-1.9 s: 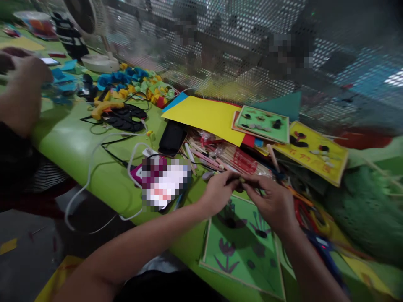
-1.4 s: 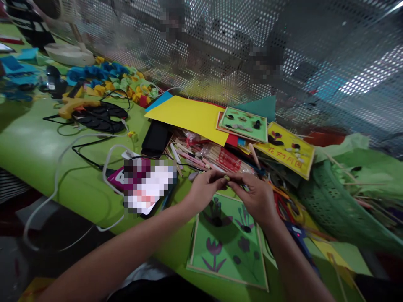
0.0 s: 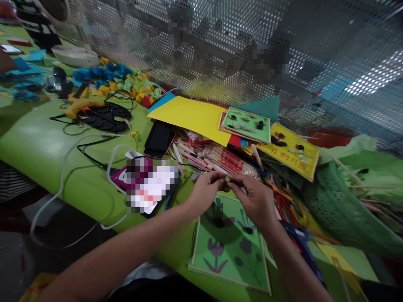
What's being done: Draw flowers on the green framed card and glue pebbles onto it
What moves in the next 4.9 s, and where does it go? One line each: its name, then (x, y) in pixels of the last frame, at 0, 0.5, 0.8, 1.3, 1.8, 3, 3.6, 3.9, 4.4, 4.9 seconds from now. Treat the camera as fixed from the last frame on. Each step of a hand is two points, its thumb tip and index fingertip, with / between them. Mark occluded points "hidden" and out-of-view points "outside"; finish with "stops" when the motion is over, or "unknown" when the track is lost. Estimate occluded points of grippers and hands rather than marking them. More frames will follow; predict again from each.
left hand: (231, 181)/(230, 181) (238, 180)/(233, 178) (233, 181)/(232, 183) (234, 179)/(233, 181) (230, 181)/(232, 183) (234, 181)/(231, 182) (232, 180)/(231, 180) (228, 182)/(227, 181) (229, 179)/(226, 185) (223, 183)/(222, 186)

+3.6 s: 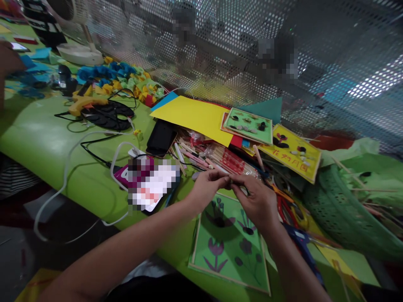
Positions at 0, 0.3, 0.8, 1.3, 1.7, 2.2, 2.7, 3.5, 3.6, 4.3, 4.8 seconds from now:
small dark pebble: (230, 180) (228, 182) (232, 178) (230, 178) (234, 177) (235, 178) (234, 180) (236, 179) (239, 177) (261, 206) (242, 245)
left hand: (234, 180)/(232, 181) (229, 182)/(229, 181) (230, 179)/(227, 185) (224, 183)/(223, 186) (230, 180)/(227, 185) (234, 179)/(232, 183) (233, 179)/(230, 186) (229, 177)/(228, 183) (225, 173)/(224, 181) (145, 256)/(164, 246) (238, 249)/(237, 232)
right hand: (235, 184)/(229, 180) (233, 184)/(228, 179) (234, 182)/(232, 178) (233, 182)/(230, 177) (233, 182)/(235, 175) (236, 182)/(235, 176) (236, 184)/(234, 179) (236, 183)/(236, 176) (238, 181)/(239, 174) (259, 212)/(263, 199) (250, 253)/(247, 247)

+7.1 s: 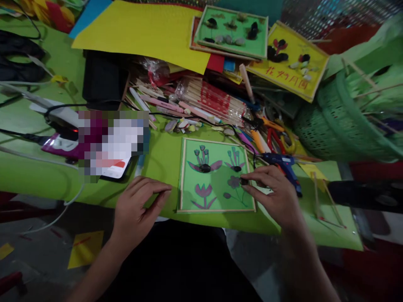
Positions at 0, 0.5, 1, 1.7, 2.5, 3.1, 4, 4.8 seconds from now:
small dark pebble: (244, 181) (236, 181) (237, 181) (237, 179) (245, 168) (245, 157) (241, 157) (241, 159)
blue hot glue gun: (283, 166) (283, 166) (283, 166) (283, 164) (321, 163) (333, 176) (299, 178) (294, 178)
left hand: (167, 190)/(171, 191) (166, 191)/(170, 191) (169, 190)/(174, 190) (234, 183)/(233, 180) (245, 173)/(247, 169) (251, 157)/(243, 154) stops
right hand: (245, 183)/(243, 176) (239, 183)/(235, 178) (239, 183)/(233, 177) (284, 174)/(289, 168) (309, 176)/(315, 169) (314, 187)/(298, 180) (278, 185)/(268, 186) (274, 184)/(272, 190)

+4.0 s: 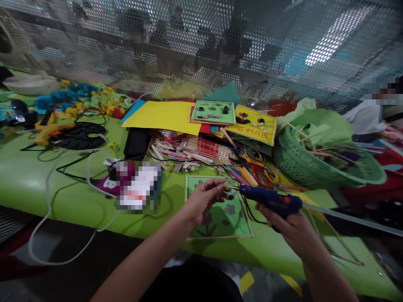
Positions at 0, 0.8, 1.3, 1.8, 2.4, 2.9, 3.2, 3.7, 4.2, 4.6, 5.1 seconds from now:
small dark pebble: (226, 186) (226, 187) (227, 187) (226, 187) (226, 187) (227, 189) (227, 189) (233, 201) (231, 207) stops
blue hot glue gun: (274, 201) (272, 202) (272, 202) (273, 202) (274, 202) (274, 203) (275, 203) (311, 221) (308, 223) (310, 225) (316, 226)
left hand: (229, 186)/(227, 185) (229, 186)/(227, 185) (229, 186)/(227, 186) (229, 186)/(227, 184) (228, 185)/(227, 184) (228, 185)/(227, 185) (229, 186)/(227, 186) (233, 206)/(236, 205) (230, 208)/(231, 208) (229, 209)/(230, 210) (229, 210)/(235, 200)
right hand: (259, 208)/(258, 212) (258, 208)/(261, 216) (258, 207)/(260, 213) (259, 207)/(260, 211) (259, 208)/(259, 208) (259, 208)/(259, 209) (260, 209)/(263, 214) (297, 221)/(290, 224) (298, 226)/(290, 226) (298, 227)/(291, 228) (307, 229)/(296, 228)

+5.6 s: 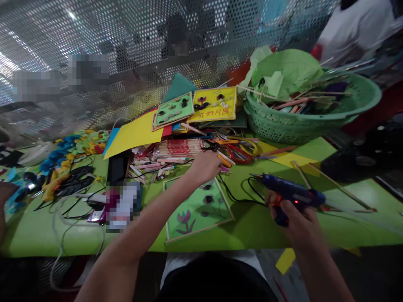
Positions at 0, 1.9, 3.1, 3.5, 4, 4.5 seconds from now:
blue hot glue gun: (291, 194) (280, 195) (270, 190) (281, 173) (251, 187) (250, 181)
left hand: (221, 167)/(220, 170) (192, 132)/(188, 135) (222, 176)/(228, 173) (199, 149)/(196, 160) (266, 235)/(264, 214) (257, 269)/(264, 249)
right hand: (280, 199)/(273, 202) (273, 198)/(273, 204) (280, 197)/(275, 200) (308, 176)/(294, 179) (305, 162)/(289, 166) (276, 161)/(270, 172)

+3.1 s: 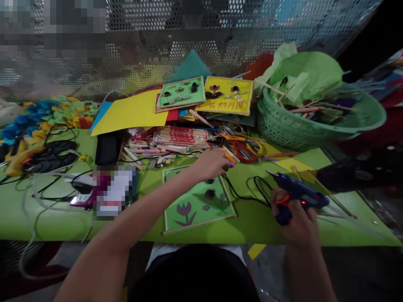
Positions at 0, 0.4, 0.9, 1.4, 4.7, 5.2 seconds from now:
blue hot glue gun: (298, 193) (330, 178) (326, 186) (274, 178) (237, 184) (237, 184)
left hand: (225, 171)/(232, 169) (211, 140)/(205, 151) (264, 231)/(264, 212) (254, 262)/(262, 244) (162, 236)/(166, 229) (163, 232)/(169, 223)
right hand: (288, 199)/(279, 200) (324, 182)/(304, 183) (329, 169)/(308, 171) (284, 164)/(275, 173) unknown

